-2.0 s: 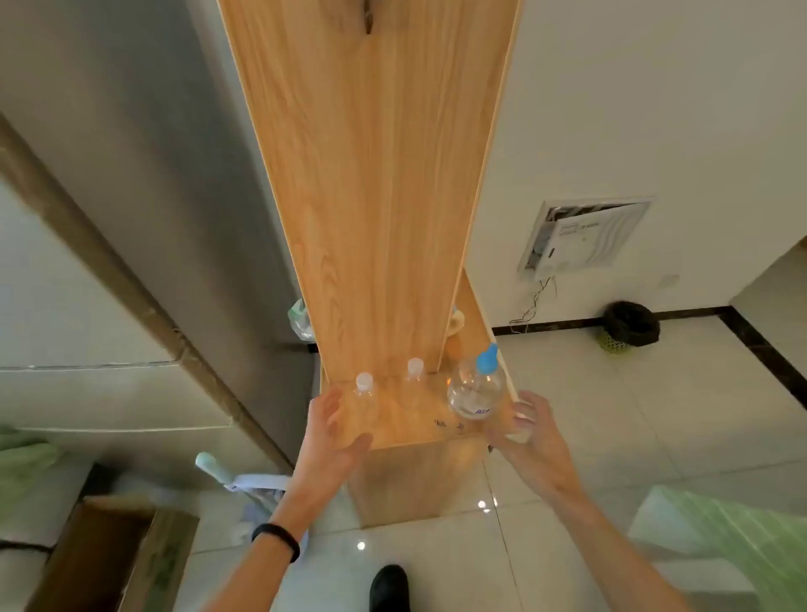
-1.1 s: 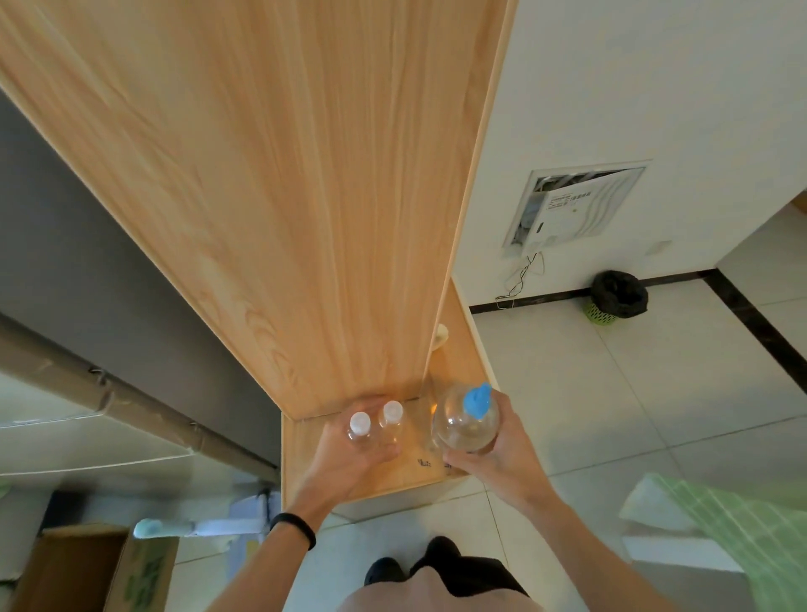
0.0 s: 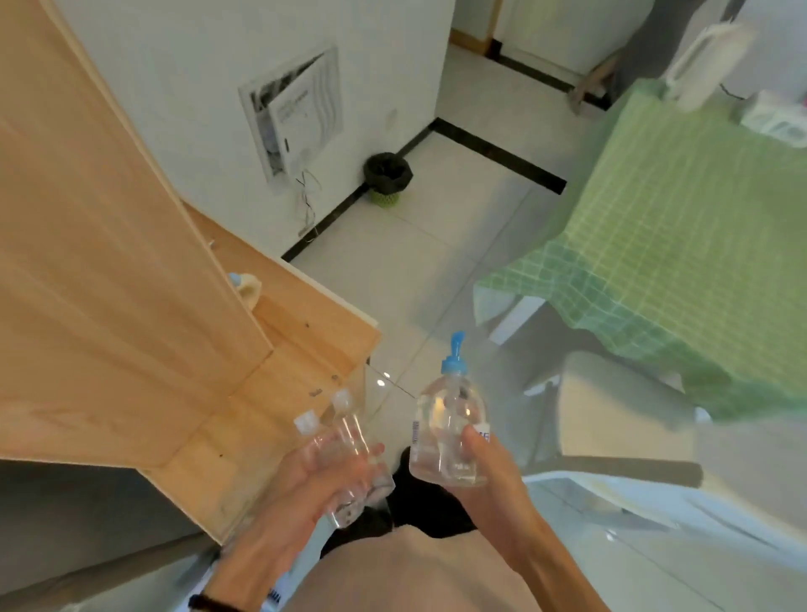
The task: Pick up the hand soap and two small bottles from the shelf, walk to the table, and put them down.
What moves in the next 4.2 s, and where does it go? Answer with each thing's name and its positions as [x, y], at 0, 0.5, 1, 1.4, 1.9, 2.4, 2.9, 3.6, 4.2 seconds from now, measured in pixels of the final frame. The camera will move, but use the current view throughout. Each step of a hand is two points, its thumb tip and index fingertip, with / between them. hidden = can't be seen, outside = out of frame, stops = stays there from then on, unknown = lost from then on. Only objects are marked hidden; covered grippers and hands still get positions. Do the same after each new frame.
hand soap bottle with blue pump: [449, 427] [620, 598] outside outside outside outside outside outside outside
small clear plastic bottle: [329, 473] [483, 560] outside outside outside outside outside outside outside
small clear plastic bottle: [363, 454] [518, 560] outside outside outside outside outside outside outside
small translucent white cap: [306, 423] [494, 503] outside outside outside outside outside outside outside
small translucent white cap: [342, 401] [550, 509] outside outside outside outside outside outside outside
left hand: [376, 469]/[366, 430] [534, 600]/[526, 541] outside outside outside outside outside outside outside
right hand: [453, 434]/[426, 427] [613, 610]/[626, 563] outside outside outside outside outside outside outside

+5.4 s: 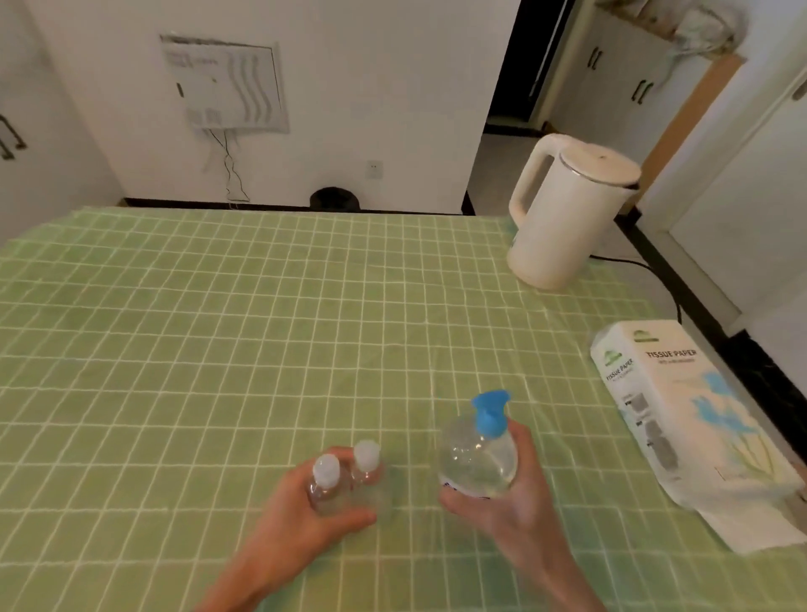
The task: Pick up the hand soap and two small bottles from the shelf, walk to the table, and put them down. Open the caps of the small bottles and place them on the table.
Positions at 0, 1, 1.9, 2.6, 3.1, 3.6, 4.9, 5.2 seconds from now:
small clear plastic bottle: [329, 493] [354, 494] [417, 588] [414, 572] [414, 573] [304, 502] stops
small clear plastic bottle: [368, 480] [401, 481] [401, 481] [401, 481] [401, 481] [401, 481] [394, 478] [397, 549]
small translucent white cap: [327, 469] [359, 467] [486, 584] [481, 573] [501, 559] [559, 502] [561, 520] [561, 520]
small translucent white cap: [367, 453] [407, 464] [407, 464] [407, 464] [407, 464] [407, 464] [402, 461] [453, 566]
left hand: [374, 519]/[373, 465] [377, 517]/[357, 470] outside/[434, 558] [424, 601]/[414, 543] [421, 589]/[415, 537] [314, 523]/[302, 471] [412, 488]/[390, 467] [423, 577]/[412, 528]
right hand: [439, 505]/[474, 427] [482, 513]/[532, 432] [471, 565]/[466, 554] [482, 546]/[486, 508] [485, 538]/[482, 528] [541, 490]/[547, 479] [551, 498]/[566, 496] [462, 580]/[457, 537]

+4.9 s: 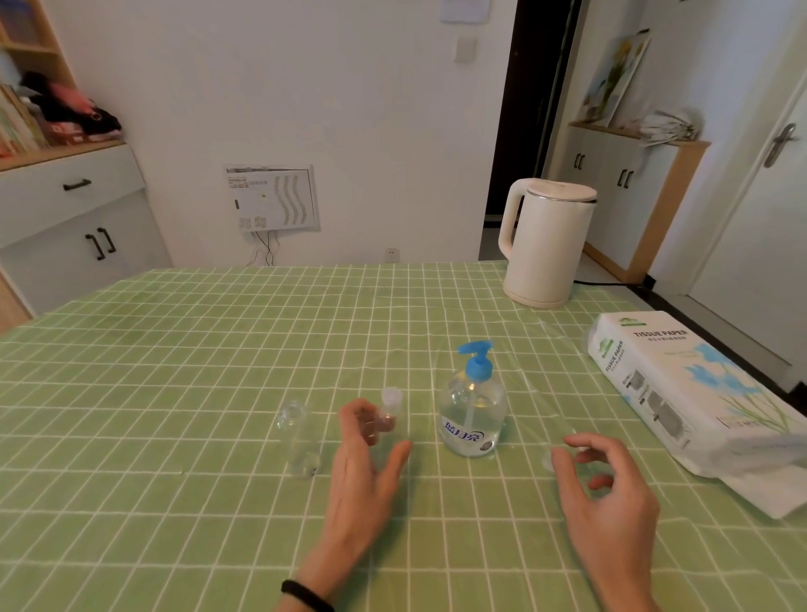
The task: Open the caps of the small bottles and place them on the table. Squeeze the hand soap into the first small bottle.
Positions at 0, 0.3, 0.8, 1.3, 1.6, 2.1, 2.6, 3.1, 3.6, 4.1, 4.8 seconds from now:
hand soap bottle with blue pump: [473, 411] [473, 411] [473, 411] [473, 411] [473, 411] [473, 411] [473, 411] [473, 411] [472, 450] [469, 469] [474, 470]
small clear plastic bottle: [388, 433] [388, 490] [394, 506] [390, 501] [388, 499] [391, 498] [379, 481] [372, 476] [369, 453] [409, 438] [420, 428]
small translucent white cap: [391, 399] [435, 473] [446, 493] [443, 488] [441, 484] [470, 477] [574, 473] stops
left hand: [406, 443]/[382, 411] [414, 514]/[402, 461] [416, 530]/[416, 477] [410, 522]/[410, 470] [407, 524]/[407, 470] [406, 525]/[406, 468] [399, 514]/[381, 457] [391, 513]/[378, 463] [400, 474]/[378, 427] [430, 454]/[413, 406] [431, 447]/[418, 403]
right hand: [550, 458]/[560, 447] [444, 486]/[444, 467] [435, 491]/[433, 458] [440, 500]/[446, 454] [437, 498]/[447, 449] [459, 481]/[458, 464] [558, 480]/[579, 476] [506, 320]/[469, 343] [493, 363]/[450, 402] [500, 387]/[452, 410] [497, 380]/[463, 430]

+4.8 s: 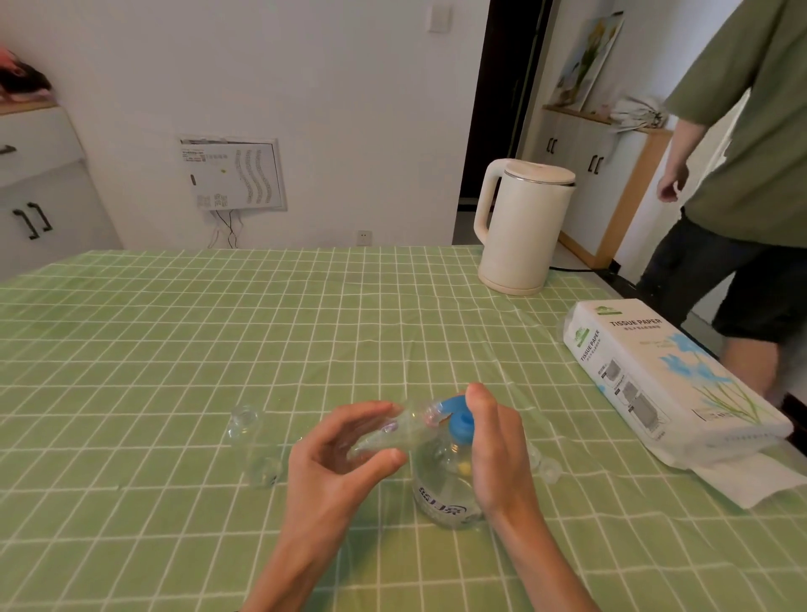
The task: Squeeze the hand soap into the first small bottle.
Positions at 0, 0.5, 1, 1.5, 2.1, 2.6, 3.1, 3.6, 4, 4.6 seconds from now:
small clear plastic bottle: [391, 434] [385, 436] [378, 435] stops
left hand: [403, 456]/[389, 406] [385, 458]/[376, 404] [385, 454]/[366, 409] [378, 457]/[360, 412] stops
right hand: [475, 379]/[438, 435] [474, 379]/[428, 438] [469, 386]/[438, 446] [473, 385]/[442, 450] [476, 382]/[428, 440] [476, 385]/[427, 438] [471, 393]/[449, 450] [469, 393]/[453, 452] [480, 383]/[424, 430] [479, 384]/[424, 433]

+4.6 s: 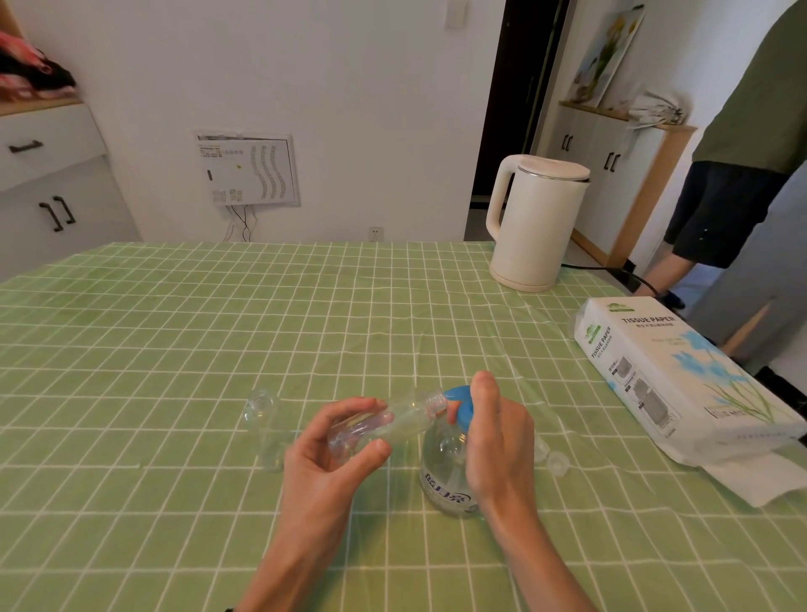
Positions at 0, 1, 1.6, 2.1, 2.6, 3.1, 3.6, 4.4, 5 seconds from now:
hand soap bottle with blue pump: [451, 459] [453, 460] [452, 460] [447, 450] [441, 431] stops
small clear plastic bottle: [386, 424] [413, 445] [389, 413] [390, 415] [389, 396] stops
left hand: [391, 444]/[370, 400] [425, 470]/[411, 415] [396, 436]/[397, 373] [397, 440]/[403, 376] [400, 415]/[398, 364] [398, 414]/[393, 365] [403, 418]/[399, 360] [399, 417]/[393, 365] [397, 419]/[391, 367]
right hand: [489, 374]/[434, 421] [482, 373]/[446, 432] [483, 377]/[444, 431] [485, 370]/[440, 426] [467, 359]/[439, 406] [467, 356]/[440, 405] [470, 349]/[438, 408] stops

